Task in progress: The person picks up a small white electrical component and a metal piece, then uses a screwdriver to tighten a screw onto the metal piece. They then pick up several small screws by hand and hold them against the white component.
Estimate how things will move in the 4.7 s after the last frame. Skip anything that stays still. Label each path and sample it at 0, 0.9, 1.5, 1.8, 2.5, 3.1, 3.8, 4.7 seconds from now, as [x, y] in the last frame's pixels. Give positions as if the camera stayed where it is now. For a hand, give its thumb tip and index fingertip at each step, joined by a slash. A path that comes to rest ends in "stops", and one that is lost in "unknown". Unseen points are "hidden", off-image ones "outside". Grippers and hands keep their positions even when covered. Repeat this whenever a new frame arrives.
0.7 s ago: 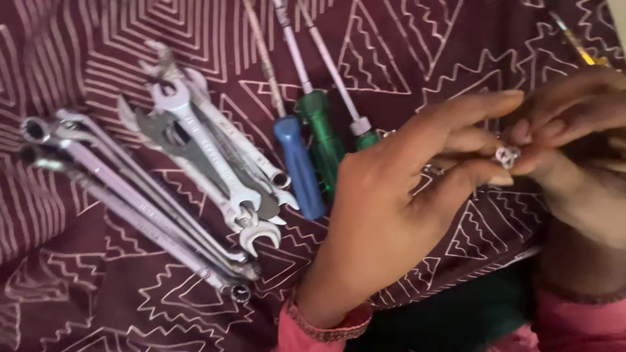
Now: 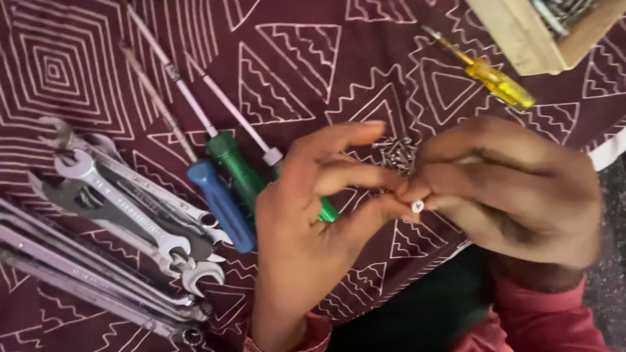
small silver screw: hidden hidden [373, 150] [378, 153] [387, 133] hidden hidden hidden
left hand: [408, 195]/[369, 127] [381, 198]/[373, 161] [364, 154]/[361, 136] [364, 150]/[374, 137] [372, 141]/[370, 127] [435, 238]/[413, 119] [393, 216]/[378, 182] [422, 211]/[377, 158]
right hand: [419, 202]/[414, 176] [604, 31]/[605, 15] [395, 159]/[388, 135] [392, 169]/[397, 148] [392, 131]/[392, 113] [625, 3]/outside [377, 174]/[395, 155] unknown

